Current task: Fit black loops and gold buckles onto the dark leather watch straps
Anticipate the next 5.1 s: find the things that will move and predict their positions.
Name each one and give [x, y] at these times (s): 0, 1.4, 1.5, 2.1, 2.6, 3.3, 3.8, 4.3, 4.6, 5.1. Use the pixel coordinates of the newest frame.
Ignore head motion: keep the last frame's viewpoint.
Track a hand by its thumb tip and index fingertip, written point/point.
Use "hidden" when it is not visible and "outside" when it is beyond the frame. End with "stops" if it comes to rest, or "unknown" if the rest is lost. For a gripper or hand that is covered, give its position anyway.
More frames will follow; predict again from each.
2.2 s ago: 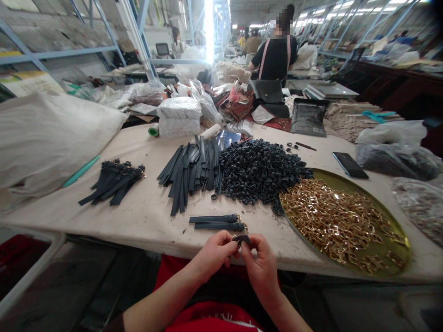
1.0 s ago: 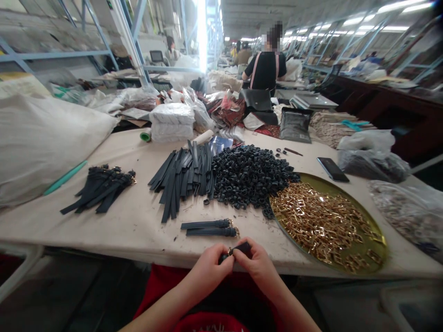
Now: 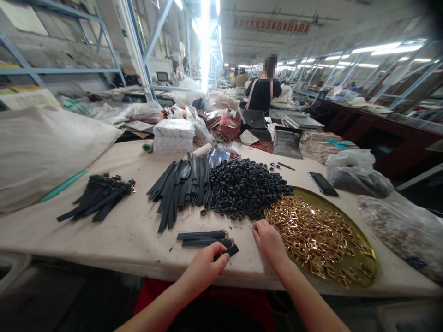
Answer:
dark leather watch strap: [228, 252] [225, 250] [224, 252] [225, 257] [224, 259] [221, 263] [222, 266] [226, 265] [227, 267] [225, 281]
gold buckle: hidden hidden hidden hidden [226, 265] [231, 255] [236, 260] [239, 260] hidden hidden
black keeper loop: [255, 226] [234, 247] [232, 249] [231, 254] [230, 259] [228, 261] [226, 266] [229, 265] [230, 267] [227, 280]
left hand: [228, 256]/[227, 262] [223, 254]/[224, 263] [222, 256]/[224, 264] [225, 262]/[225, 269] [224, 260]/[223, 254] [227, 264]/[225, 263] [227, 270]/[224, 266] [229, 265]/[227, 262] [232, 268]/[230, 265] [226, 280]/[225, 288]
right hand: [255, 230]/[254, 232] [236, 244]/[238, 249] [235, 247]/[235, 252] [229, 256]/[227, 255] [237, 249]/[227, 256] [230, 252]/[233, 263] [227, 263]/[230, 263] [229, 264]/[234, 263] [232, 258]/[236, 263] [229, 277]/[231, 278]

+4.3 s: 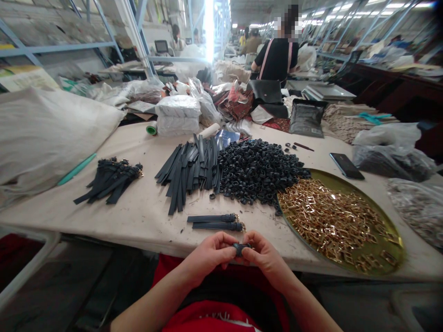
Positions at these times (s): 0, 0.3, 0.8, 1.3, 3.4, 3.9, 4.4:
dark leather watch strap: [237, 249] [238, 251] [236, 264] [236, 258] [100, 173] hidden hidden
black keeper loop: [240, 249] [241, 251] [238, 263] [238, 257] hidden hidden hidden
pair of buckled dark straps: [215, 222] [215, 222] [215, 222] [215, 222] [95, 172] hidden hidden
dark leather watch strap: hidden hidden hidden hidden hidden [173, 171] [188, 207]
left hand: [241, 251]/[238, 246] [244, 254]/[241, 250] [237, 263]/[236, 270] [233, 264]/[234, 275] [116, 180]/[126, 169] [175, 178]/[175, 175] [178, 201]/[179, 199]
right hand: [241, 249]/[245, 247] [243, 243]/[247, 247] [240, 260]/[242, 261] [243, 259]/[236, 250] unknown

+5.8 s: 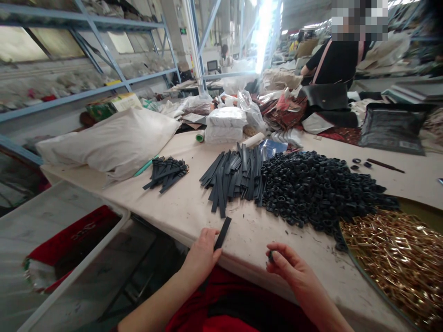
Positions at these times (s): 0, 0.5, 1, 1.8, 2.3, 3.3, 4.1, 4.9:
dark leather watch strap: [216, 251] [237, 273] [243, 275] [260, 251] [268, 258] [285, 247] [293, 238] [276, 241]
black keeper loop: [271, 256] [277, 252] [274, 249] [281, 249] [278, 254] hidden hidden hidden
gold buckle: hidden hidden hidden hidden hidden hidden [307, 249] [285, 248]
left hand: [219, 249]/[220, 235] [248, 260]/[242, 258] [255, 273]/[264, 269] [263, 254]/[269, 261] [268, 262]/[268, 273] [285, 256]/[284, 259] [301, 251]/[295, 252] [285, 249]/[281, 255]
right hand: [273, 252]/[267, 248] [281, 249]/[280, 252] [280, 247]/[274, 242] [287, 249]/[282, 244] [282, 254]/[278, 252] [317, 249]/[311, 246] [311, 255]/[311, 259] [286, 254]/[280, 243]

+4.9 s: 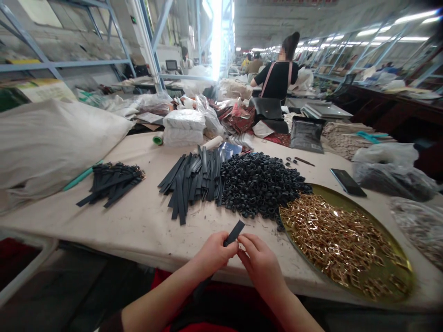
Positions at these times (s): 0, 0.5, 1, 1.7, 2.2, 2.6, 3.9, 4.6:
dark leather watch strap: [230, 238] [221, 242] [215, 249] [220, 269] [236, 281] [232, 253] [239, 241] [239, 240]
gold buckle: [238, 243] [232, 257] [238, 253] [228, 271] [253, 294] [245, 253] [233, 244] [231, 238]
left hand: [237, 244]/[236, 250] [231, 241]/[232, 240] [224, 251]/[226, 249] [225, 281]/[223, 281] [253, 295]/[248, 291] [234, 258]/[234, 267] [234, 245]/[230, 247] [234, 243]/[229, 247]
right hand: [239, 248]/[235, 239] [249, 238]/[245, 234] [237, 258]/[238, 254] [226, 283]/[220, 268] [250, 309]/[244, 275] [248, 258]/[247, 250] [235, 239]/[237, 245] [236, 240]/[238, 245]

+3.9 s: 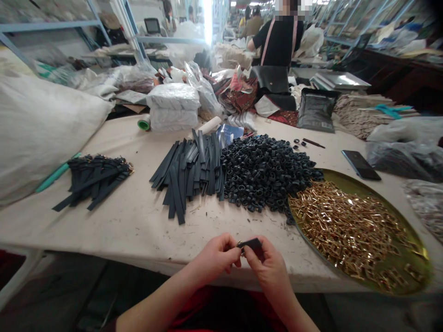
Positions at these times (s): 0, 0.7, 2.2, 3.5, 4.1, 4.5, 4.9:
dark leather watch strap: [248, 246] [248, 246] [236, 246] [238, 246] [235, 257] [236, 259] [239, 276]
gold buckle: [242, 250] [239, 243] hidden [234, 244] [249, 247] [254, 251] hidden
black keeper loop: hidden hidden [244, 242] [242, 244] [243, 255] [240, 258] [241, 274]
left hand: [243, 252]/[238, 255] [243, 251]/[237, 254] [241, 248]/[239, 257] [237, 252]/[240, 241] [239, 261]/[235, 259] [238, 272]/[247, 266] [236, 285]/[248, 276]
right hand: [244, 245]/[245, 249] [245, 247]/[247, 250] [247, 240]/[236, 238] [253, 244]/[244, 248] [245, 256]/[244, 261] [243, 255]/[244, 251] [245, 275]/[242, 276]

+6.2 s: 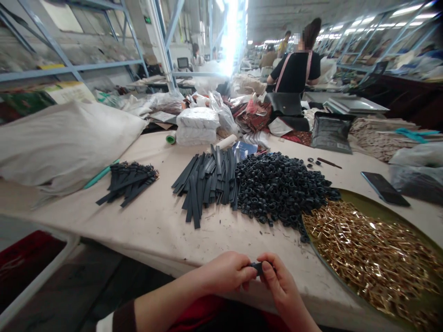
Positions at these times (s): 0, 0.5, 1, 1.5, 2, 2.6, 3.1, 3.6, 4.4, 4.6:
dark leather watch strap: [255, 268] [255, 267] [236, 250] stops
black keeper loop: [259, 268] [258, 266] [253, 249] stops
dark leather watch strap: hidden hidden hidden hidden hidden [231, 202] [231, 273] [233, 281] [251, 268] [250, 267]
black keeper loop: hidden hidden hidden hidden [272, 230] [277, 233] [267, 248] [265, 256] [260, 266] [258, 266]
dark leather watch strap: hidden hidden hidden hidden hidden [237, 217] [235, 207] stops
left hand: [252, 273]/[248, 288] [256, 277]/[255, 293] [227, 192]/[227, 194] [234, 208]/[239, 204] [224, 204]/[223, 207] [235, 212]/[234, 214] [250, 261]/[249, 259] [248, 274]/[254, 269] [247, 270]/[248, 284] [247, 270]/[247, 282]
right hand: [264, 266]/[257, 264] [264, 273]/[257, 267] [262, 247]/[259, 244] [271, 223]/[272, 223] [275, 232]/[272, 232] [281, 234]/[275, 231] [268, 245]/[261, 247] [263, 252]/[258, 253] [259, 259]/[253, 259] [260, 258]/[251, 259]

